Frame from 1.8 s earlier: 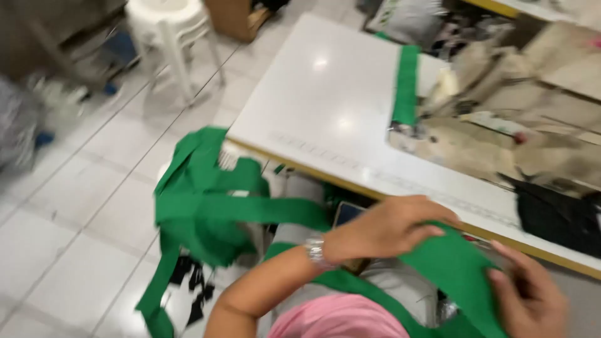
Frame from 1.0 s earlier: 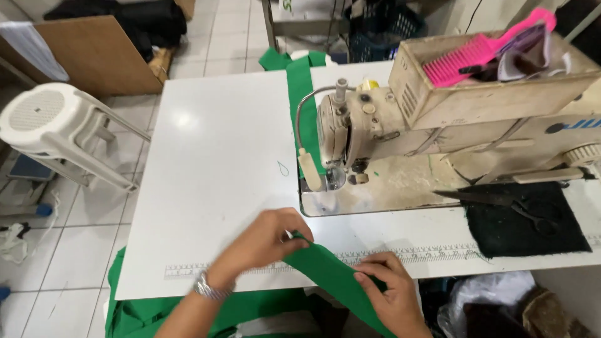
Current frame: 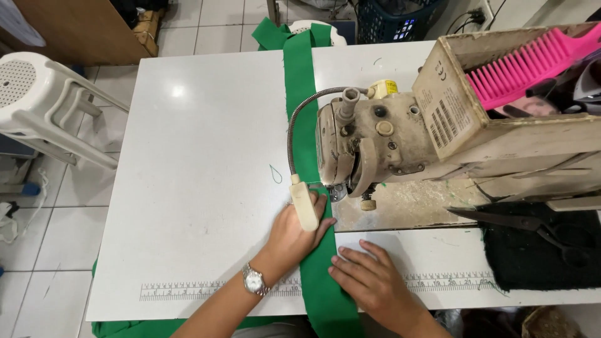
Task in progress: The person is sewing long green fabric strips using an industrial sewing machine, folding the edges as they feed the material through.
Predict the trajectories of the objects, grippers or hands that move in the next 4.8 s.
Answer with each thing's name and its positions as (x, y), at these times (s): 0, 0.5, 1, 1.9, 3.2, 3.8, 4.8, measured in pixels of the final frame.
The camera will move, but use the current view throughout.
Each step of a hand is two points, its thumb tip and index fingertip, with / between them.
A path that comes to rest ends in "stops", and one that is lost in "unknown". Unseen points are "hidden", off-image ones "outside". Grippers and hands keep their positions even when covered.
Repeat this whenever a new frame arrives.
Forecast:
long green fabric strip: (321, 268) (327, 262) (315, 245) (316, 274) (312, 236) (309, 265) (314, 224)
left hand: (334, 218)/(325, 198) (322, 211)/(324, 198) (314, 184)/(316, 165) outside/(339, 334) (348, 325)/(340, 297) outside (324, 255)/(332, 240)
right hand: (341, 277)/(329, 270) (340, 247)/(329, 241) (332, 223)/(326, 211) (339, 318)/(327, 311) (339, 216)/(330, 206) (330, 312)/(310, 305) (339, 269)/(331, 266)

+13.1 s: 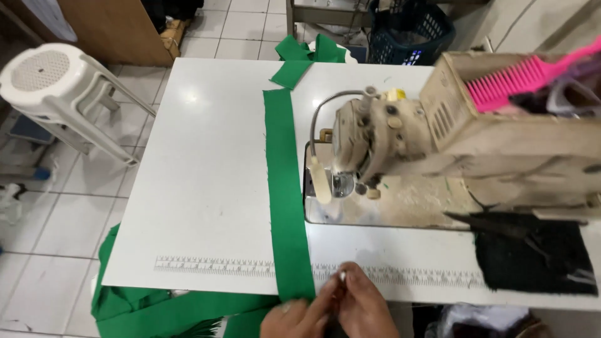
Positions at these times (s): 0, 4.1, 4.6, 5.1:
long green fabric strip: (286, 202) (286, 202) (286, 202) (316, 216)

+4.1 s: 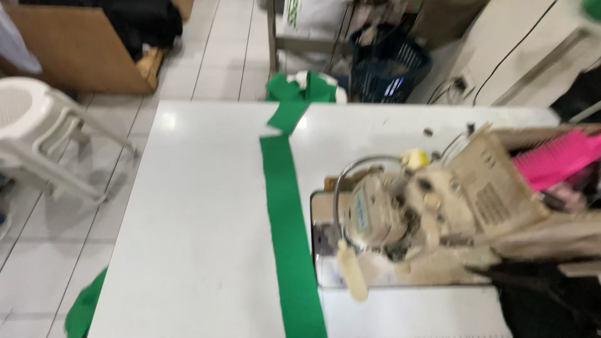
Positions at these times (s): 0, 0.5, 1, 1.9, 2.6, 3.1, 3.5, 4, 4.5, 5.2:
long green fabric strip: (289, 239) (289, 239) (320, 269) (329, 266) (331, 273) (329, 251) (328, 259) (330, 260) (329, 273) (327, 262)

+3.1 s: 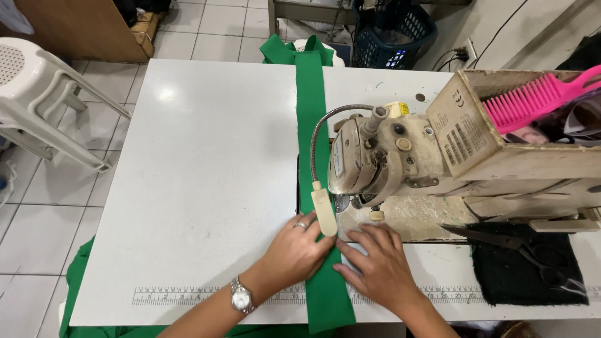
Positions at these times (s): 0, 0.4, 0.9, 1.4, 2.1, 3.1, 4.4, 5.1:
long green fabric strip: (319, 211) (319, 219) (320, 219) (317, 228) (316, 220) (318, 213) (317, 197) (316, 210)
left hand: (331, 249)/(334, 234) (319, 219)/(323, 202) outside outside (335, 280)/(339, 265) (321, 315)/(304, 310) (329, 234)/(331, 223) (343, 335)/(343, 326)
right hand: (336, 267)/(339, 244) (334, 236)/(334, 217) (350, 259)/(341, 239) outside (344, 302)/(340, 295) (339, 224)/(331, 211) (341, 243)/(335, 239) (342, 222)/(330, 213)

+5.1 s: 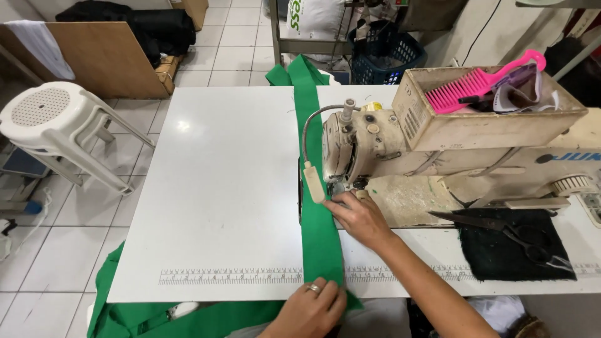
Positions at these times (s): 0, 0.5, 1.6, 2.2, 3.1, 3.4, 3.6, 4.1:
long green fabric strip: (317, 208) (314, 206) (309, 190) (317, 178) (313, 155) (315, 152) (317, 150) (313, 155)
left hand: (337, 298)/(338, 292) (326, 286)/(330, 291) (332, 271)/(332, 256) (318, 225)/(325, 217) (306, 238)/(311, 245) (317, 233)/(326, 233) (328, 241)/(331, 238) (335, 253)/(332, 235)
right hand: (337, 211)/(326, 202) (337, 267)/(328, 258) (330, 277)/(329, 269) (335, 226)/(332, 221) (337, 211)/(326, 198) (332, 221)/(324, 207) (332, 228)/(326, 221) (338, 248)/(337, 245)

